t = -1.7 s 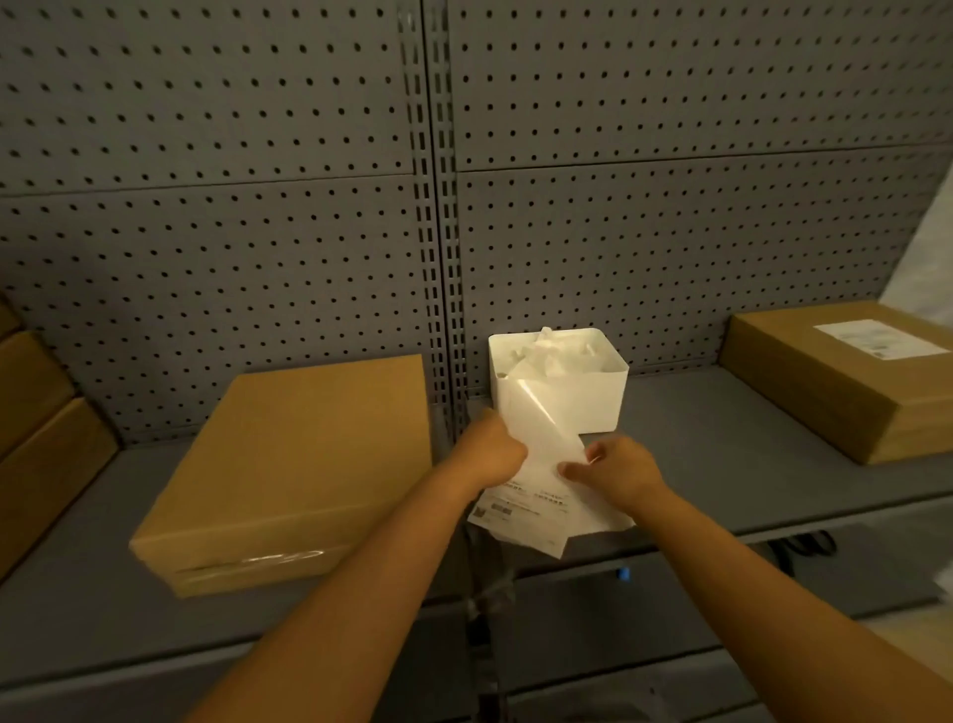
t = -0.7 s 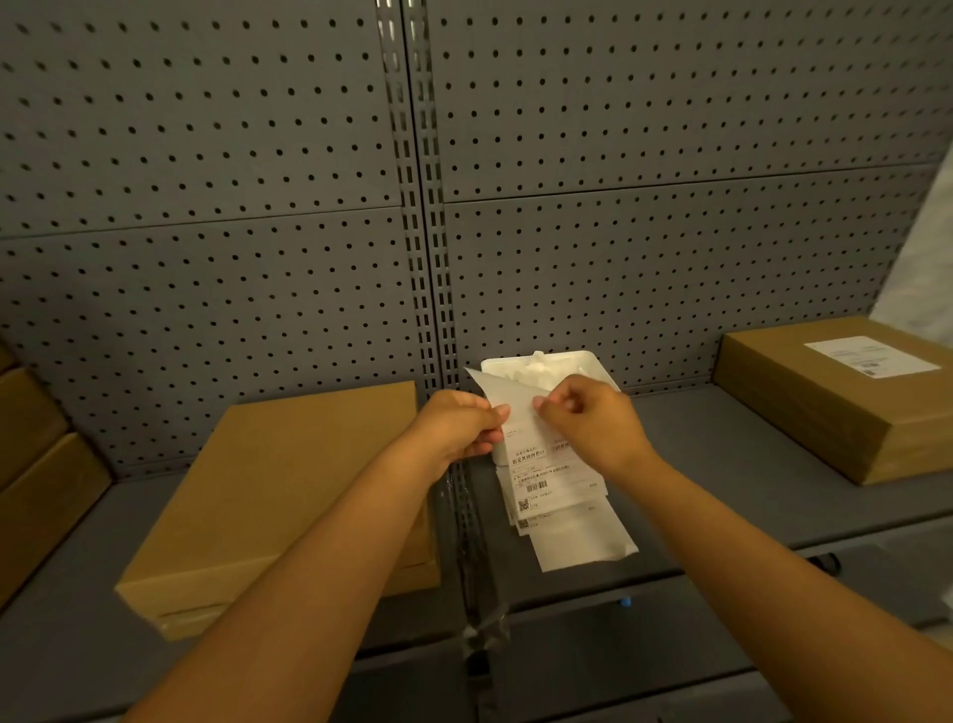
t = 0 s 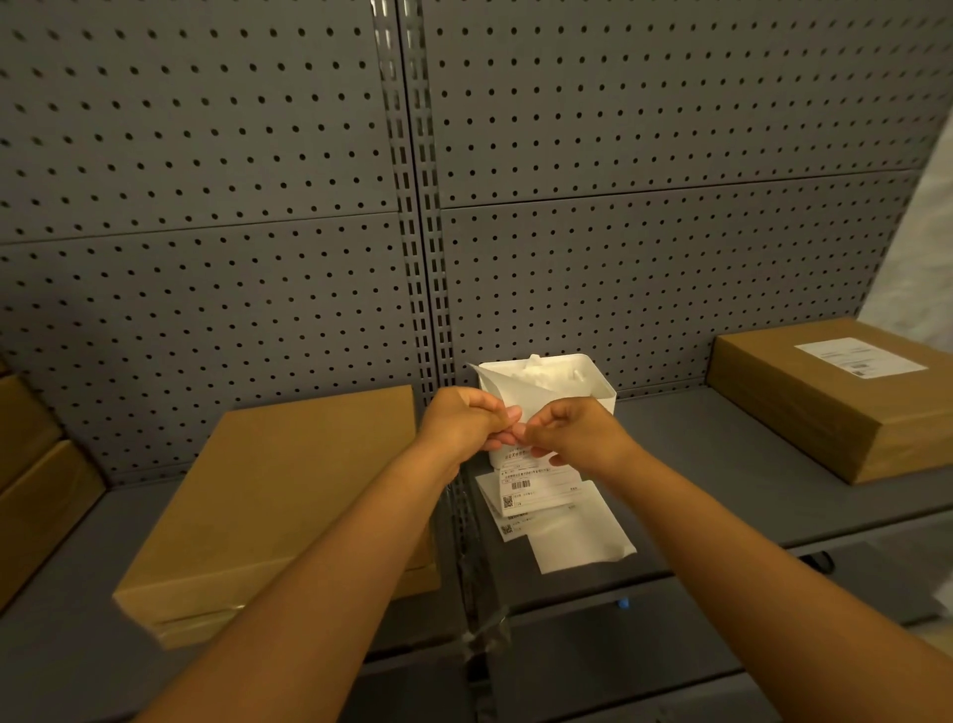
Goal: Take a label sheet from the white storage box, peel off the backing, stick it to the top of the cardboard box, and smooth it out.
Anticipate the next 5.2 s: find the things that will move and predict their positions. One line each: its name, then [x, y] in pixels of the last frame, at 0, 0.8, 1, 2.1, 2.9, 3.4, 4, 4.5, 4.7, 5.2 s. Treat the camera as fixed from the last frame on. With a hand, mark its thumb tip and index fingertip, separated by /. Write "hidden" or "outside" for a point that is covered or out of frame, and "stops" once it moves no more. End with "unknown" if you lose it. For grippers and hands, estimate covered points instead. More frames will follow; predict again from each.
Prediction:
white label backing strip: [524, 429] [524, 431] [530, 430] [506, 422] [500, 429] [532, 451] [524, 458] stops
white printed shipping label: [533, 470] [529, 471] [540, 473] [572, 431] [618, 448] [664, 460] [556, 433] [450, 411] [408, 398] [289, 405]
left hand: [521, 412]/[512, 415] [521, 410]/[511, 416] [517, 407]/[510, 416] [456, 396]/[447, 401] [442, 401]/[438, 415] [496, 408]/[483, 416] [545, 418]/[529, 403] [414, 399]/[416, 406] [362, 395]/[361, 400] [233, 410]/[239, 408]
right hand: [515, 429]/[525, 436] [516, 430]/[521, 435] [524, 431]/[523, 433] [620, 431]/[616, 439] [681, 447]/[677, 455] [687, 417]/[677, 426] [572, 381]/[565, 389] [466, 395]/[468, 397] [444, 394]/[463, 393] [345, 395]/[345, 405]

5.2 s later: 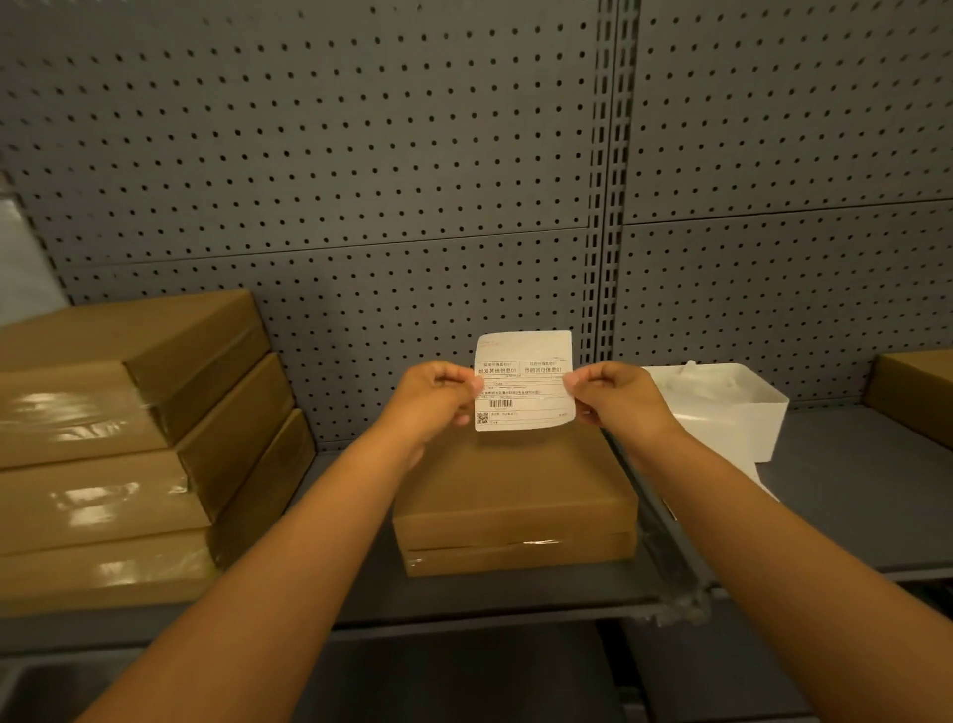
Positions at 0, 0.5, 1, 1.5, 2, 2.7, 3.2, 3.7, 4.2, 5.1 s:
white printed shipping label: [524, 382] [502, 388] [509, 424] [506, 432] stops
left hand: [480, 383]/[479, 382] [456, 387]/[458, 388] [472, 419]/[466, 425] [470, 423]/[463, 433] [470, 431]/[463, 437] [491, 421]/[501, 418] [503, 448]/[511, 446] [485, 460]/[485, 445] [468, 445]/[463, 458] [495, 434]/[501, 411]
right hand: [566, 376]/[564, 386] [540, 383]/[540, 394] [544, 414]/[554, 424] [541, 421]/[552, 429] [543, 423]/[550, 431] [522, 417]/[515, 432] [515, 447]/[508, 452] [544, 456]/[532, 441] [569, 443]/[564, 455] [510, 434]/[501, 416]

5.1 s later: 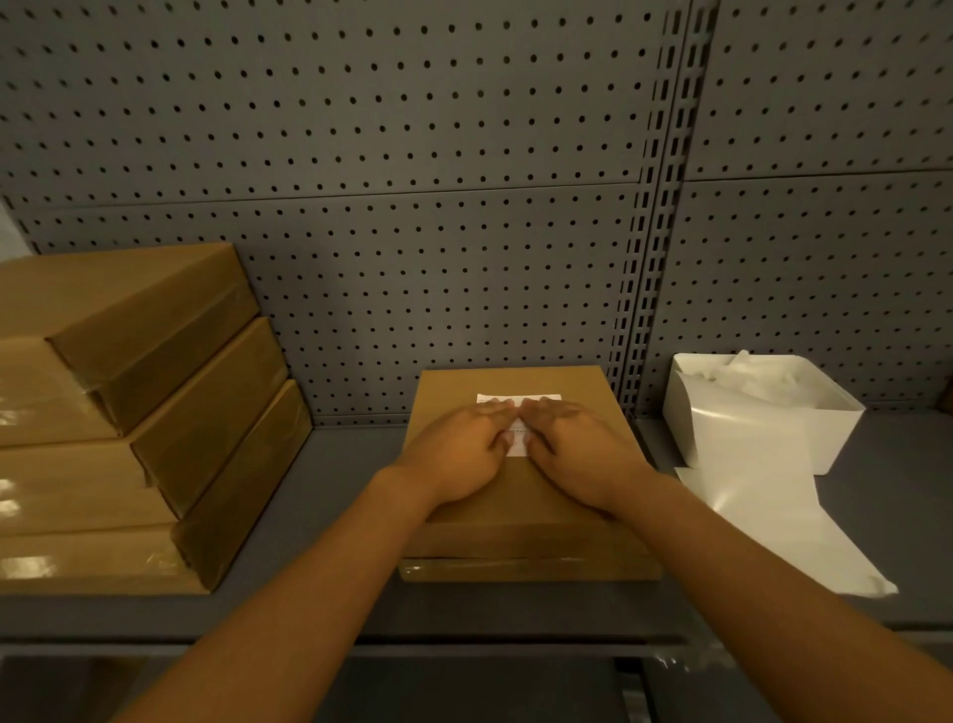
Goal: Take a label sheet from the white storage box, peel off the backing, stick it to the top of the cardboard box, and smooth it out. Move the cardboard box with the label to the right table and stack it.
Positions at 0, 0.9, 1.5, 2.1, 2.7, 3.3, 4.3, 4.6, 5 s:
brown cardboard box: [524, 477] [524, 477] [524, 477] [524, 477] [524, 477] [524, 477] [524, 477] [517, 424] [556, 328]
white printed shipping label: [518, 423] [518, 423] [518, 423] [518, 423] [518, 423] [518, 423] [518, 423] [518, 386] [559, 299]
left hand: [509, 429]/[518, 400] [509, 425]/[506, 385] [520, 443]/[517, 386] [500, 420]/[485, 389] [508, 426]/[497, 403] [502, 439]/[509, 410] [438, 431]/[439, 439] [417, 391]/[415, 382] [433, 311]/[422, 275]
right hand: [527, 431]/[518, 406] [526, 419]/[526, 383] [529, 432]/[517, 393] [549, 425]/[549, 400] [535, 430]/[543, 405] [545, 439]/[531, 409] [609, 425]/[617, 428] [615, 395]/[619, 382] [702, 319]/[713, 285]

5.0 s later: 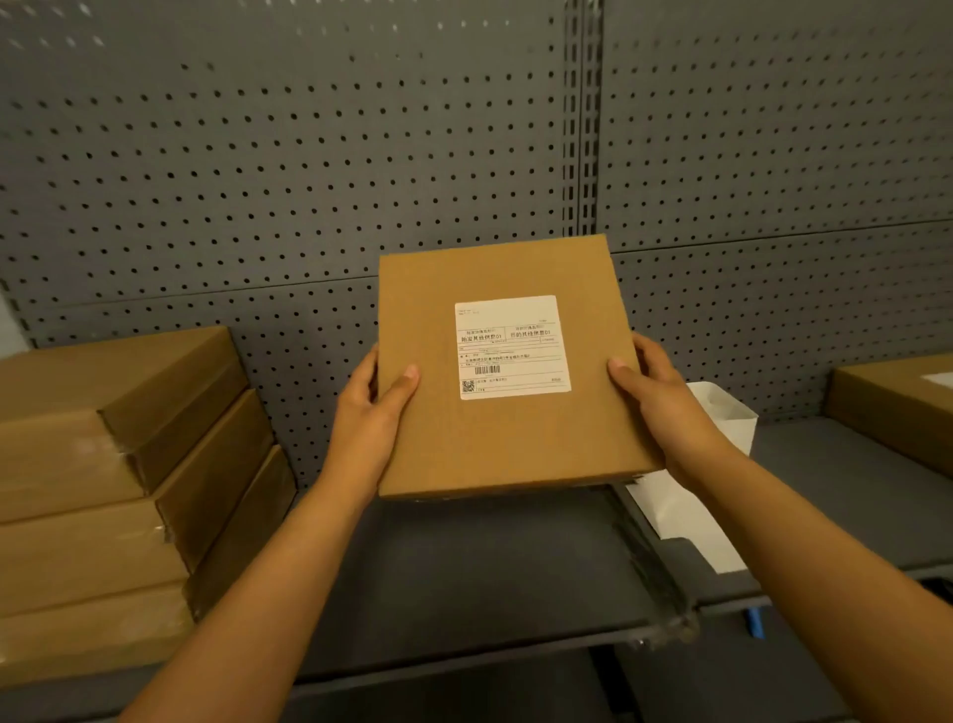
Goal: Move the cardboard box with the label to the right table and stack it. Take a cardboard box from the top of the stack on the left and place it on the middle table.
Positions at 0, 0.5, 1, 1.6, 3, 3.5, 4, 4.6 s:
brown cardboard box: [511, 370] [617, 311] [718, 294] [804, 282] [808, 385] [793, 394] [825, 379] [825, 379]
white printed shipping label: [511, 347] [668, 286] [854, 264] outside outside outside outside hidden
left hand: [415, 364]/[403, 338] [560, 303]/[534, 269] [735, 277]/[697, 244] [909, 262]/[859, 244] outside/[951, 347] outside/[940, 357] [934, 356]/[895, 331] [635, 518]/[596, 429]
right hand: [615, 353]/[621, 329] [775, 295]/[763, 266] [950, 281]/[930, 259] outside outside outside outside [708, 449]/[661, 400]

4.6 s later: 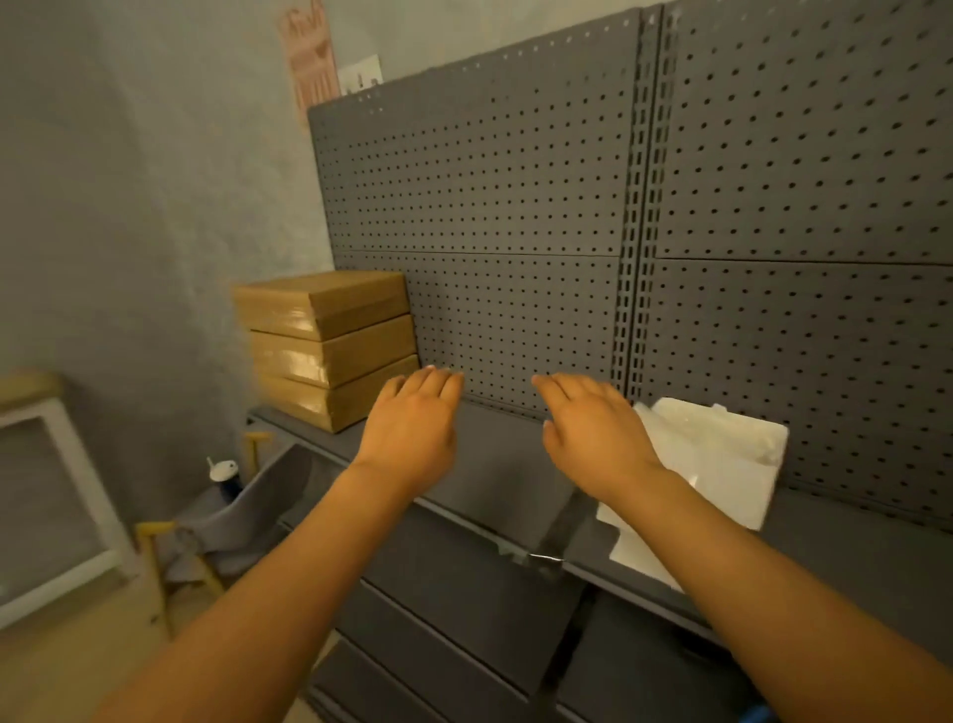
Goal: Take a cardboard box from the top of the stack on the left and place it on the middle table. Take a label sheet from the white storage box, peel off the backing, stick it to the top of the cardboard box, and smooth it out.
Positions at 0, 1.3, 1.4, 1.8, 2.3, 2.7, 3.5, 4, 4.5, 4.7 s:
brown cardboard box: [322, 301] [302, 294] [301, 296] [291, 295] [282, 268] [319, 247] [467, 374] [485, 433] stops
left hand: [444, 416]/[461, 363] [249, 277]/[236, 267] [253, 278]/[237, 275] [256, 281]/[255, 289] [244, 272]/[253, 269] [288, 258]/[290, 246] [435, 354]/[429, 344] [449, 404]/[443, 401] [458, 410]/[452, 401] [484, 394]/[493, 373]
right hand: [550, 414]/[534, 367] [332, 277]/[371, 278] [321, 273]/[368, 284] [321, 282]/[357, 287] [327, 277]/[356, 253] [365, 255]/[413, 241] [522, 376]/[560, 374] [534, 430]/[573, 433] [531, 427]/[575, 436] [561, 410]/[596, 415]

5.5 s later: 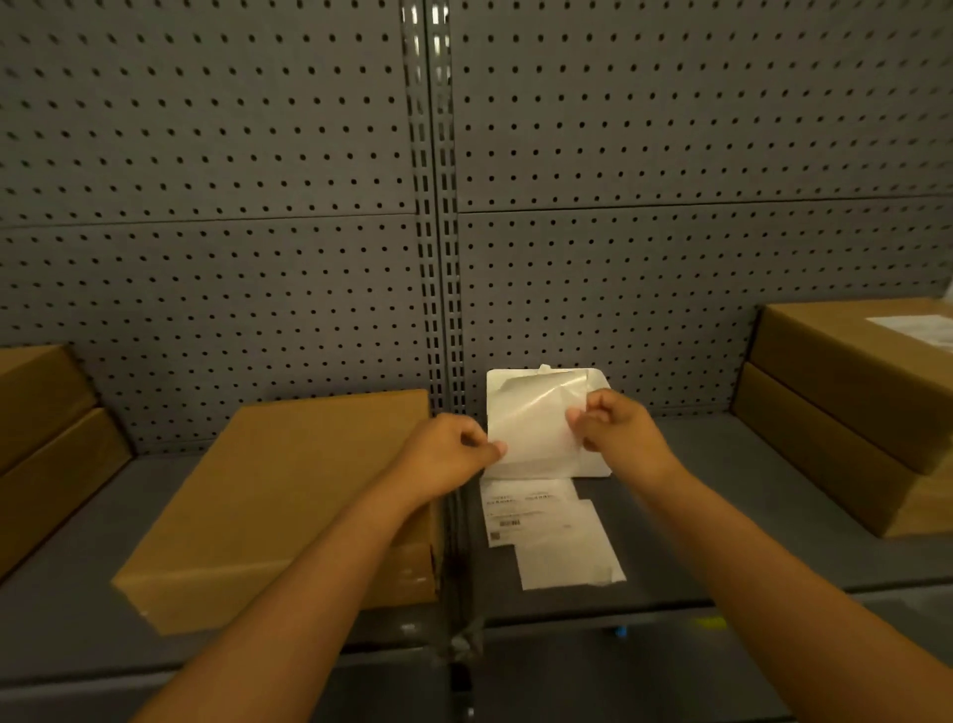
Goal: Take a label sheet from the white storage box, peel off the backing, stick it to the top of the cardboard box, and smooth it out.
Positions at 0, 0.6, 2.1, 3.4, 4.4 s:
white label backing strip: [533, 428] [542, 441] [538, 452] [536, 430] [539, 434]
white printed shipping label: hidden [541, 460] [531, 447] [570, 432] [645, 458]
left hand: [506, 444]/[491, 459] [505, 412]/[502, 415] [525, 406]/[524, 412] [492, 388]/[488, 389] [471, 385]/[469, 387]
right hand: [570, 411]/[580, 426] [572, 363]/[583, 354] [526, 421]/[527, 425] [605, 439]/[601, 446] [708, 483]/[702, 488]

